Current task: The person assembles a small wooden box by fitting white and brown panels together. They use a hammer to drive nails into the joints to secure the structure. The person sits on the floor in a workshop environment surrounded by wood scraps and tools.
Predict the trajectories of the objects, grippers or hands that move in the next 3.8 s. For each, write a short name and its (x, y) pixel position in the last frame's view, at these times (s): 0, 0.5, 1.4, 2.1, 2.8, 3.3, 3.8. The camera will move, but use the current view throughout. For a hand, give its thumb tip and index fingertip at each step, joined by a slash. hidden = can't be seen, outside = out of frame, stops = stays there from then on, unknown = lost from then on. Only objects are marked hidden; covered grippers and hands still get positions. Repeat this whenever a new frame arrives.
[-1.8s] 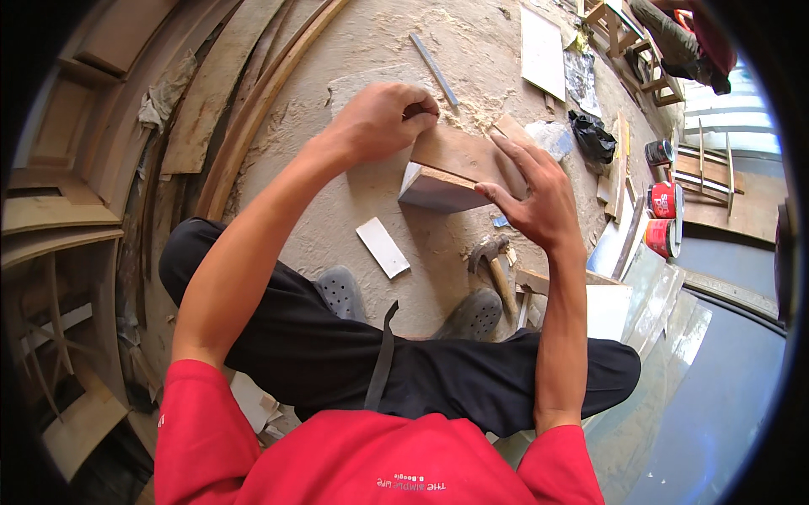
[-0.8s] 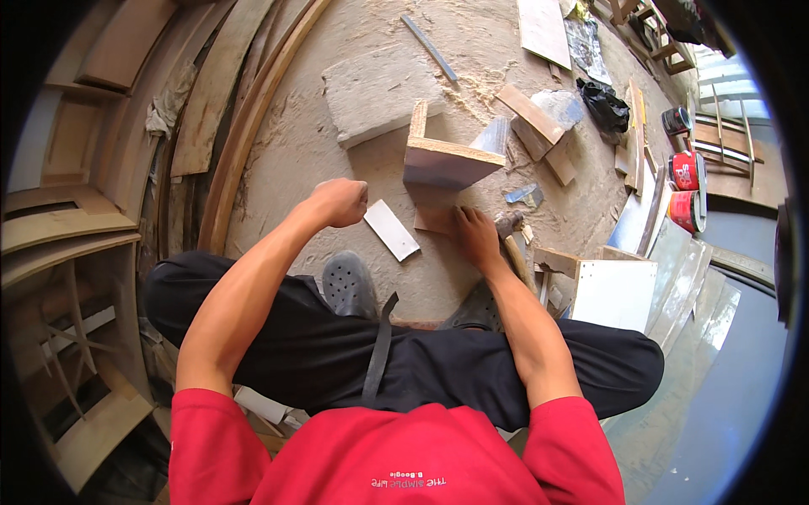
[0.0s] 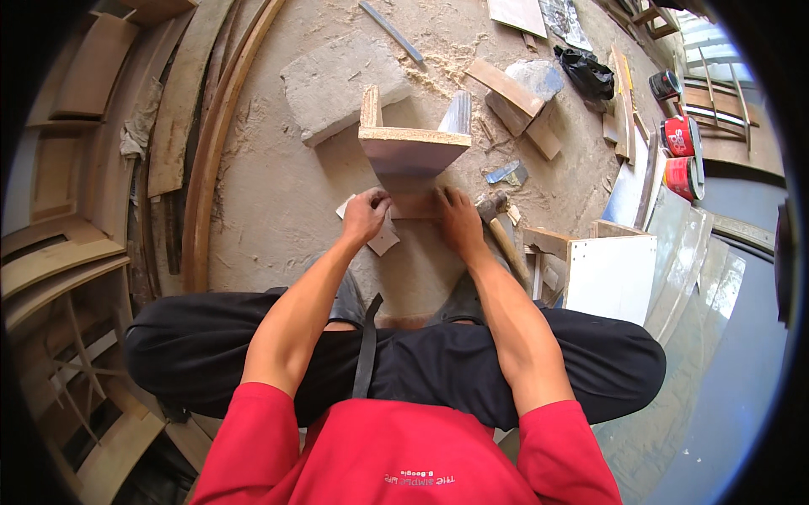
claw hammer with wooden handle: (498, 225) (485, 219) (486, 221) (490, 218) (408, 218) (400, 211) (403, 211)
right hand: (438, 217)/(438, 188) (476, 212)/(496, 195) (483, 225)/(503, 213) (491, 232)/(503, 222) (414, 226)/(421, 215) (408, 220)/(418, 204) (408, 220)/(416, 205)

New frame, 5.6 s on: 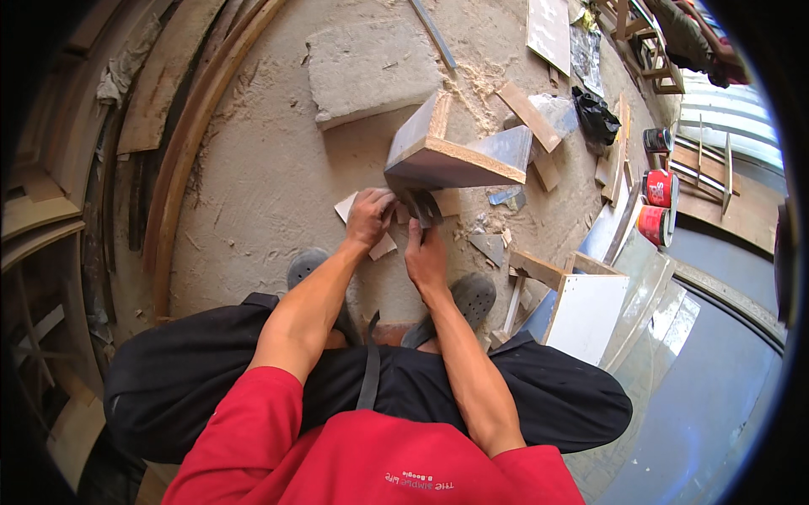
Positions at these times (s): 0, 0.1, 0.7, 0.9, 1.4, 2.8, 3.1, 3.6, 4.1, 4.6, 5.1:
small brown wooden panel: (422, 206) (422, 206) (413, 207) (411, 207) (410, 205) (414, 213) (414, 216) (412, 220) (414, 220) (412, 222) (407, 211)
claw hammer with wooden handle: (421, 215) (427, 219) (423, 215) (425, 218) (428, 216) (441, 227) (447, 230) (438, 234) (435, 236) (440, 229) (438, 225)
left hand: (395, 203)/(395, 197) (394, 206)/(394, 194) (400, 228)/(393, 193) (399, 225)/(395, 196) (397, 223)/(386, 182) (400, 221)/(393, 200) (399, 214)/(396, 204) (392, 216)/(391, 208) (392, 214)/(387, 206) (400, 236)/(392, 199) (396, 211)/(389, 189)
right hand: (413, 222)/(424, 207) (417, 224)/(427, 207) (415, 221)/(422, 209) (416, 221)/(421, 205) (416, 217)/(425, 201) (432, 233)/(436, 222) (440, 233)/(440, 234) (431, 239)/(436, 228) (427, 241)/(437, 226) (436, 234)/(433, 237) (433, 231)/(430, 231)

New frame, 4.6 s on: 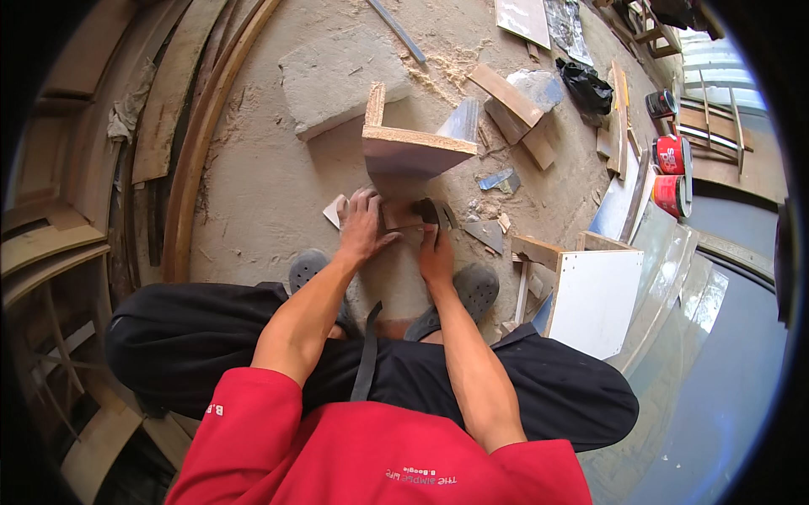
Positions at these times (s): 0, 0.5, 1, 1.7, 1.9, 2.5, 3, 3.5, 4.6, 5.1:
small brown wooden panel: (402, 217) (396, 205) (336, 193) (303, 206) (304, 202) (312, 200) (309, 186) (329, 186) stops
claw hammer with wooden handle: (434, 221) (430, 217) (389, 215) (379, 222) (376, 221) (375, 213) (374, 218) (390, 211) (368, 187) (367, 182)
left hand: (396, 232)/(382, 198) (386, 208)/(379, 188) (317, 175)/(313, 166) (289, 180)/(298, 182) (292, 175)/(302, 178) (310, 168)/(294, 177) (315, 179)/(303, 165) (329, 203)/(325, 185) stops
right hand: (429, 226)/(429, 230) (424, 223)/(424, 225) (383, 221)/(390, 215) (368, 231)/(382, 223) (364, 230)/(377, 225) (363, 225)/(373, 224) (362, 224)/(370, 228) (373, 217)/(385, 209) (357, 195)/(359, 192) (360, 191)/(364, 193)

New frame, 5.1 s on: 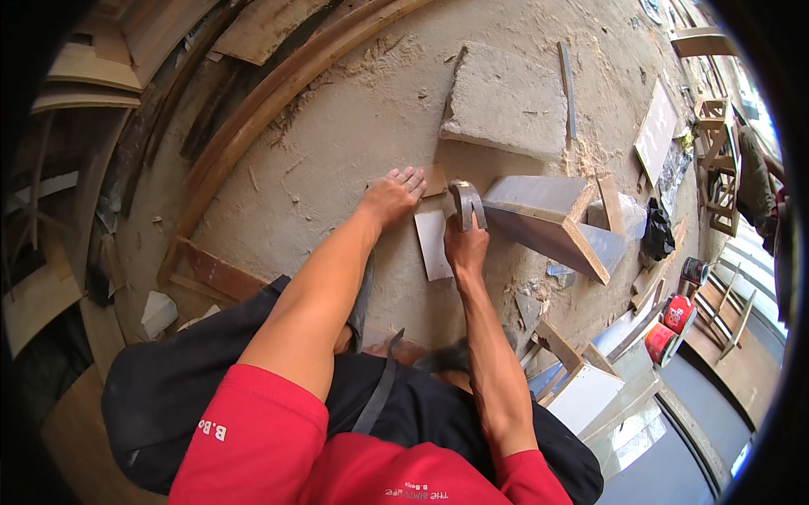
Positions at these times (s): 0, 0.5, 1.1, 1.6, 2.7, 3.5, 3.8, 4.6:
small brown wooden panel: (421, 184) (423, 184) (423, 183) (413, 180) (481, 156) (433, 189) (427, 191) (427, 191)
claw hammer with wooden handle: (466, 211) (466, 213) (466, 247) (456, 245) (454, 244) (462, 257) stops
left hand: (414, 198)/(422, 183) (418, 199)/(422, 182) (413, 200)/(414, 165) (414, 180)/(412, 164) (478, 158)/(473, 105) (431, 193)/(442, 164) (516, 110)/(517, 104) (502, 135)/(501, 129)
right hand: (456, 215)/(457, 218) (455, 216)/(458, 216) (456, 252)/(461, 245) (445, 249)/(449, 249) (441, 247)/(464, 236) (445, 273)/(474, 258) (442, 273)/(468, 263) (446, 260)/(461, 255)

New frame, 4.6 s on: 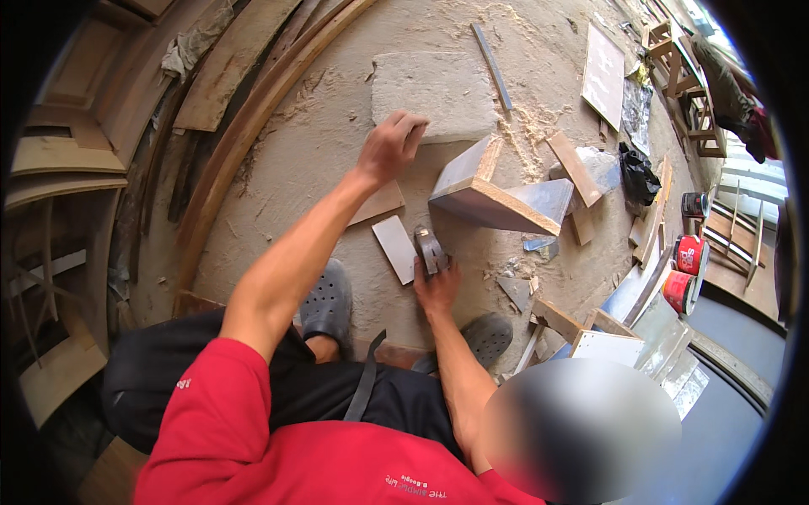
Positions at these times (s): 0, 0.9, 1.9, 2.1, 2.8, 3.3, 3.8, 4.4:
claw hammer with wooden handle: (430, 254) (430, 255) (431, 250) (432, 231) (431, 199) (414, 187) stops
left hand: (422, 129)/(422, 124) (391, 180)/(387, 177) (390, 187)/(390, 181) stops
right hand: (418, 262)/(432, 254) (420, 255)/(427, 246) (417, 252)/(422, 243) (412, 231)/(419, 222) (408, 204)/(417, 200) (403, 200)/(412, 196) (403, 198)/(413, 193) (405, 199)/(412, 187)

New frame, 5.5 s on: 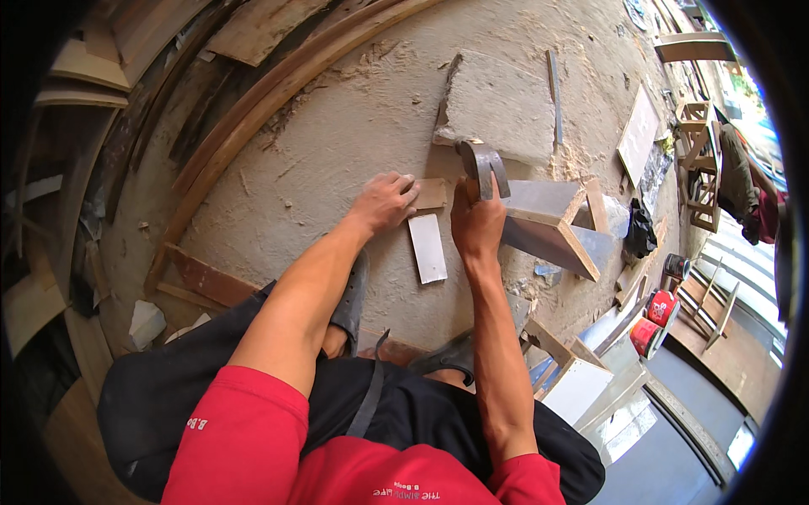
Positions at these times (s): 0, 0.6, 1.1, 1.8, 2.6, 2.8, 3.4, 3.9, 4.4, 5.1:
small brown wooden panel: (420, 196) (420, 197) (421, 196) (421, 195) (442, 194) (455, 192) (527, 243) (601, 246) (628, 241) (646, 241)
claw hammer with wooden handle: (480, 175) (477, 171) (476, 197) (463, 200) (471, 250) (464, 257) (454, 259) (471, 293) stops
left hand: (413, 209)/(417, 187) (414, 211)/(419, 189) (415, 211)/(419, 188) (414, 210)/(419, 187) (431, 208)/(434, 176) (435, 202)/(444, 173) (513, 251)/(516, 190) (602, 254)/(579, 164) (626, 235)/(591, 197) (638, 223)/(631, 231)
right hand: (462, 177)/(467, 181) (464, 187)/(469, 178) (460, 206)/(463, 191) (455, 210)/(456, 187) (454, 255)/(461, 248) (449, 264)/(459, 256) (453, 265)/(463, 250) (516, 330)/(519, 316) (595, 270)/(638, 226) (618, 278)/(630, 218)

